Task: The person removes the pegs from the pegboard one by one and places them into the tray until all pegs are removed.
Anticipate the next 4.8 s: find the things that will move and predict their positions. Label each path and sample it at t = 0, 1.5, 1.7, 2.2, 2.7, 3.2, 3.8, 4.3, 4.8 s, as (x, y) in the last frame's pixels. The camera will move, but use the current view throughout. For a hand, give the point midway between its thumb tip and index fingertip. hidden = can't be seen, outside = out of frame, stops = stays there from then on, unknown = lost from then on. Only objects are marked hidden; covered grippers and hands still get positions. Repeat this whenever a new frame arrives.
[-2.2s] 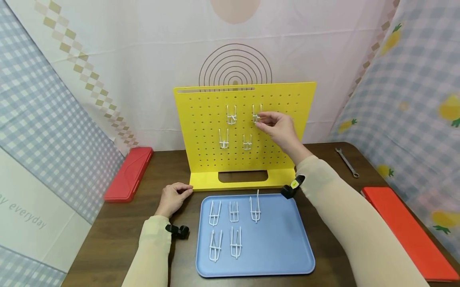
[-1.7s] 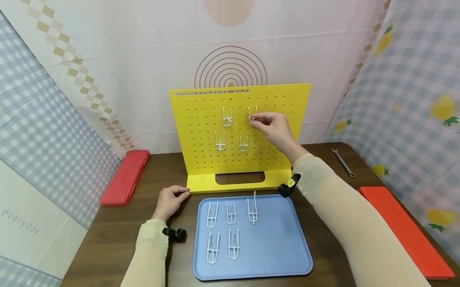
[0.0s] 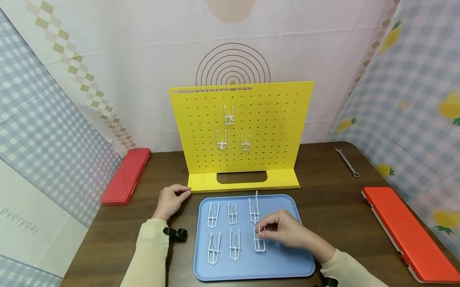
white wire peg hook: (246, 144) (246, 144) (246, 144) (246, 144) (246, 144) (246, 144) (245, 145) (254, 152) (278, 208)
right hand: (260, 234) (261, 238) (262, 238) (263, 238) (270, 199) (257, 147) (247, 146) (259, 151) (278, 199)

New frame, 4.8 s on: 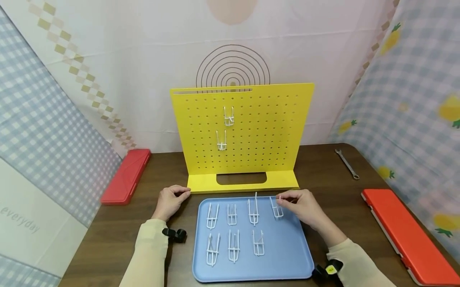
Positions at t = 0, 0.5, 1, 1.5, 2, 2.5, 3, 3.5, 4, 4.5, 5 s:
white wire peg hook: (229, 119) (229, 119) (229, 119) (229, 119) (229, 119) (229, 119) (229, 118) (230, 118) (231, 122) (275, 190) (281, 239)
right hand: (277, 200) (272, 205) (273, 204) (273, 204) (279, 184) (244, 135) (230, 122) (230, 123) (234, 129) (278, 187) (281, 231)

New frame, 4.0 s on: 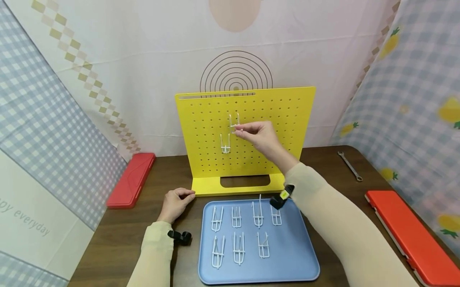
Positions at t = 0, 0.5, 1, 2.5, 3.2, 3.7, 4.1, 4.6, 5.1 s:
white wire peg hook: (235, 125) (279, 191) (286, 240) (282, 247) stops
right hand: (238, 131) (282, 189) (286, 232) (286, 242) (249, 156) (230, 150) (226, 150) (224, 150) (235, 151)

